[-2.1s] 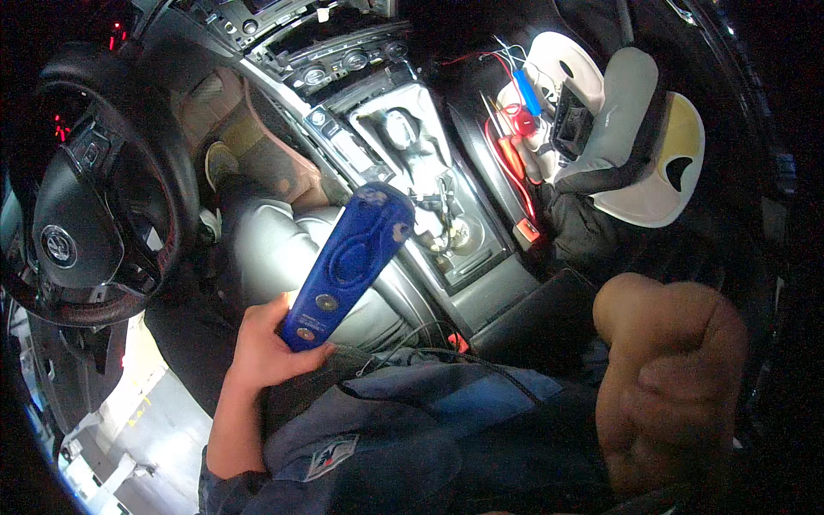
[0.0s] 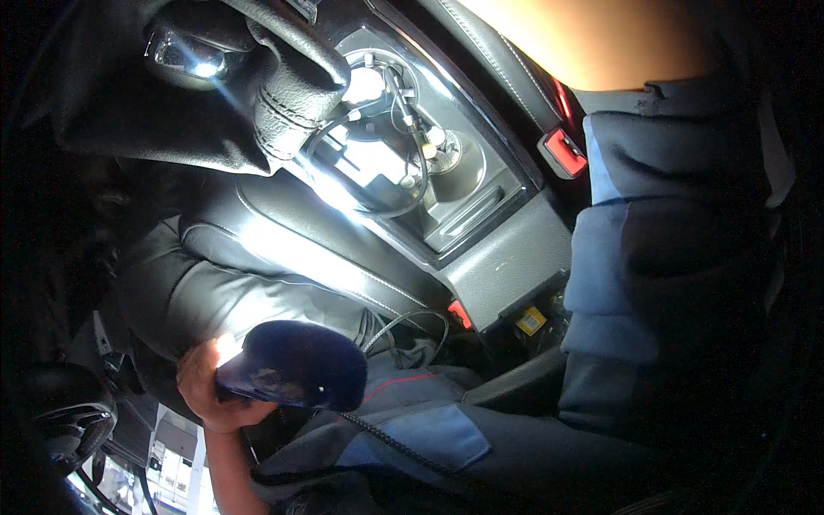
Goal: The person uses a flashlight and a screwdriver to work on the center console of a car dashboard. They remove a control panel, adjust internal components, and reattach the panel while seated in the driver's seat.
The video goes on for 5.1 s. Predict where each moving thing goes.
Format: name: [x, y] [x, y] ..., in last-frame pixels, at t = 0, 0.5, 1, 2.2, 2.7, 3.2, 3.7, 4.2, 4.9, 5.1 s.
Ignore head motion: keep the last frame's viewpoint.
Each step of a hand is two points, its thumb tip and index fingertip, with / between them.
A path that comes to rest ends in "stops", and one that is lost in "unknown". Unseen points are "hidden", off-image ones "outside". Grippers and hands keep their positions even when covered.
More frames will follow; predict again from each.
blue LED work light: [286, 368] [325, 384] [319, 359] [156, 298] [159, 290] [148, 326] [120, 276] [153, 274] [157, 285] [179, 302]
left hand: [272, 392]/[211, 352] [286, 398]/[235, 351] [285, 393]/[234, 345] [254, 358]/[196, 313] [250, 355]/[197, 308] [161, 395]/[105, 401] [148, 371]/[118, 375] [154, 376]/[122, 368] [156, 384]/[122, 372] [162, 395]/[130, 377]

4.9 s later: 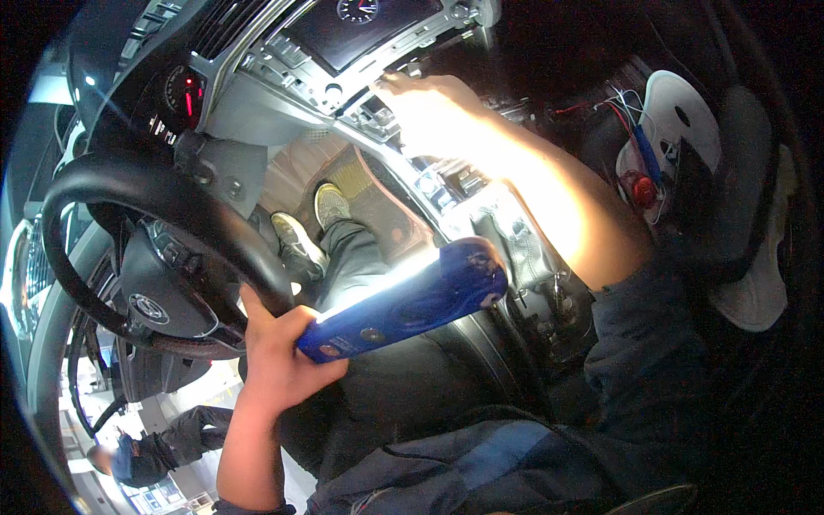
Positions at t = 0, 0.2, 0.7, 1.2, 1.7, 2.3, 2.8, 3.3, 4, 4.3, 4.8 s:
blue LED work light: [399, 303] [401, 321] [406, 307] [378, 237] [383, 235] [336, 210] [327, 228] stops
red-handled screwdriver: hidden hidden hidden [621, 205] [623, 210] [600, 115] [507, 96] [515, 96] [518, 102] [517, 99] [497, 94]
left hand: [333, 356]/[320, 330] [323, 367]/[316, 338] [327, 362]/[321, 333] [333, 344]/[326, 296] [349, 327]/[326, 280] [351, 313]/[311, 259] [346, 316]/[307, 270] [344, 317]/[306, 271] [344, 317]/[306, 270] stops
right hand: [396, 134]/[381, 90] [392, 111]/[387, 94] [408, 109]/[390, 89] [653, 172]/[656, 176] [626, 215]/[639, 217] [597, 123]/[609, 147] [507, 90]/[523, 103] [501, 91]/[520, 101] [504, 95]/[520, 108] [506, 92]/[521, 108] [499, 105]/[502, 101]

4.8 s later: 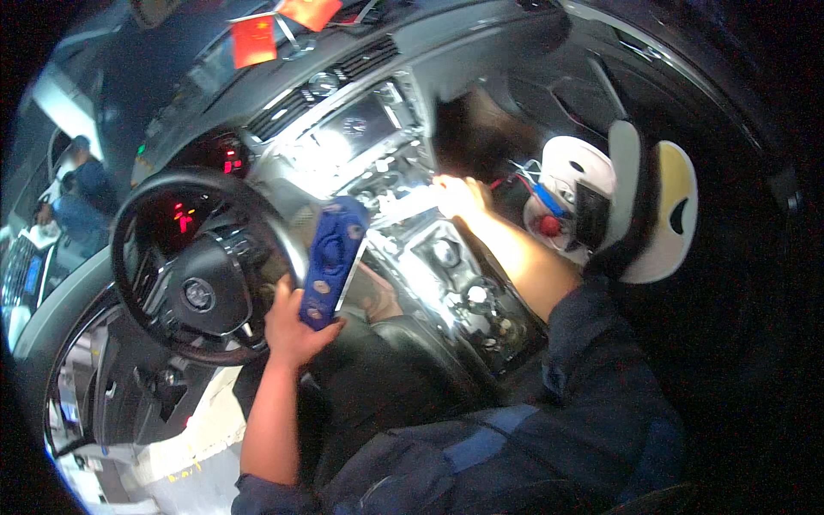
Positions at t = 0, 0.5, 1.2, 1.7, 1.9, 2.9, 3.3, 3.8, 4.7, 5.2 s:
blue LED work light: [331, 263] [343, 259] [341, 259] [337, 261] [335, 262] [367, 310] [407, 299] [417, 284] [415, 289] [431, 280]
left hand: [342, 323]/[312, 292] [351, 317]/[324, 289] [350, 319]/[318, 287] [344, 321]/[317, 287] [342, 320]/[315, 287] [428, 322]/[412, 317] [456, 302]/[443, 305] [400, 281]/[386, 283] [392, 305]/[374, 282] [409, 300]/[393, 273]
right hand: [437, 189]/[440, 187] [439, 176]/[441, 180] [449, 183]/[451, 170] [440, 182]/[446, 169] [436, 191]/[440, 179] [436, 189]/[439, 183] stops

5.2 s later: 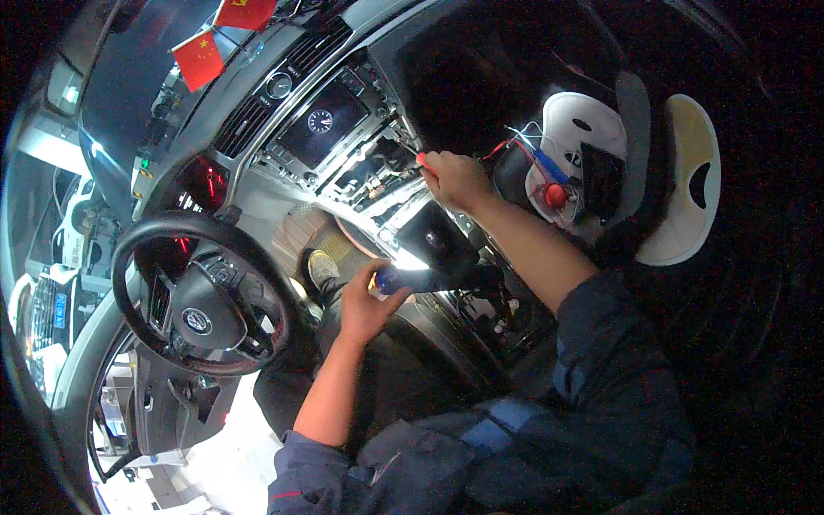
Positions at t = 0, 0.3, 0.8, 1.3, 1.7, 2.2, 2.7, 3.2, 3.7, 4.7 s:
blue LED work light: [418, 277] [454, 289] [461, 264] [425, 287] [417, 277] stops
left hand: [406, 292]/[386, 265] [438, 313]/[430, 282] [467, 279]/[461, 244] [403, 301]/[385, 285] [398, 284]/[376, 258] [380, 172]/[376, 168] [390, 152]/[391, 158] [399, 142]/[399, 150] [400, 143]/[399, 150] [392, 149]/[398, 157]
right hand: [426, 173]/[427, 165] [425, 171]/[429, 160] [429, 165]/[433, 159] [429, 159]/[439, 152] [430, 161]/[436, 152] [431, 183]/[428, 173] [427, 181]/[427, 171] [427, 185]/[426, 170] [432, 173]/[434, 160] [430, 170]/[433, 161]

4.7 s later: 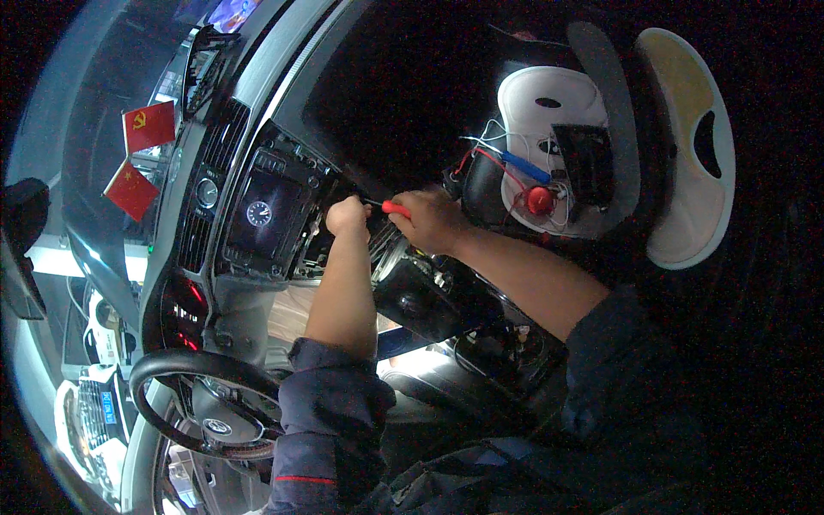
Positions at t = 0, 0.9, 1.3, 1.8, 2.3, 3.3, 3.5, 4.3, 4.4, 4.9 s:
blue LED work light: [407, 340] [407, 340] [407, 340] [407, 340] [407, 340] [435, 373] [435, 371] [434, 370] [435, 369] [439, 365]
red-handled screwdriver: [390, 207] [399, 184] [360, 201] [322, 290] [345, 280] [353, 265] [356, 260] [357, 269] stops
left hand: [354, 198]/[363, 203] [347, 214]/[345, 218] [521, 369]/[511, 353] [432, 394]/[424, 383] [382, 361]/[356, 346] [430, 396]/[416, 381] [430, 397]/[417, 380] [430, 395]/[418, 378] [430, 395]/[417, 378] [430, 391]/[418, 368]
right hand: [392, 217]/[393, 205] [399, 183]/[415, 172] [358, 199]/[376, 183] [329, 296]/[335, 280] [347, 279]/[357, 271] [357, 262]/[361, 262] [361, 258]/[362, 260] [361, 263]/[357, 272] [356, 271]/[362, 269] [371, 286]/[365, 271]

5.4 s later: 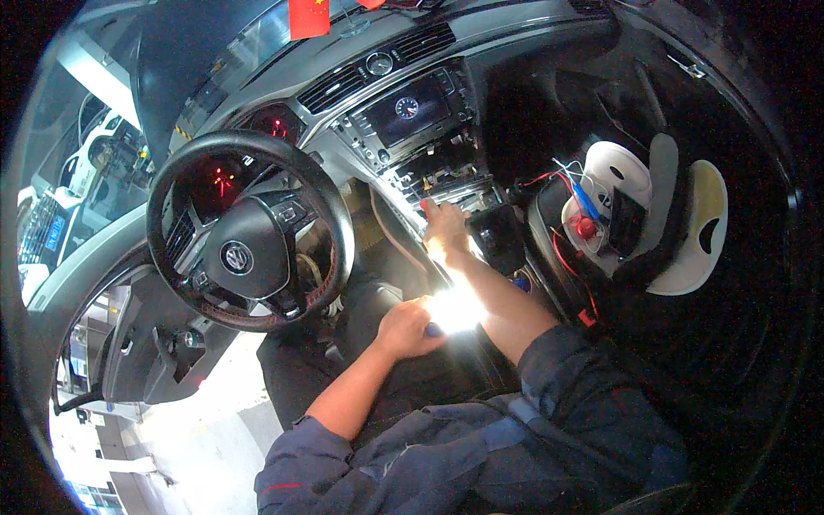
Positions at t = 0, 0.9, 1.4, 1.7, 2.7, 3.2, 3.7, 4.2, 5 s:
red-handled screwdriver: [425, 205] [430, 207] [425, 211] [422, 207] [425, 208] [423, 209] [420, 213] [422, 222] [422, 226]
left hand: [439, 334]/[441, 306] [450, 332]/[441, 311] [448, 333]/[441, 311] [447, 327]/[430, 310] [449, 333]/[436, 310] [459, 343]/[447, 321] [416, 250]/[420, 251] [411, 206]/[417, 215] [416, 215]/[419, 213]
right hand: [428, 218]/[428, 207] [431, 207]/[429, 205] [427, 205]/[417, 214] [423, 214]/[423, 207] [425, 222]/[427, 209] [420, 210]/[423, 204] [417, 219]/[418, 211] [427, 214]/[416, 220] [417, 224]/[420, 220]

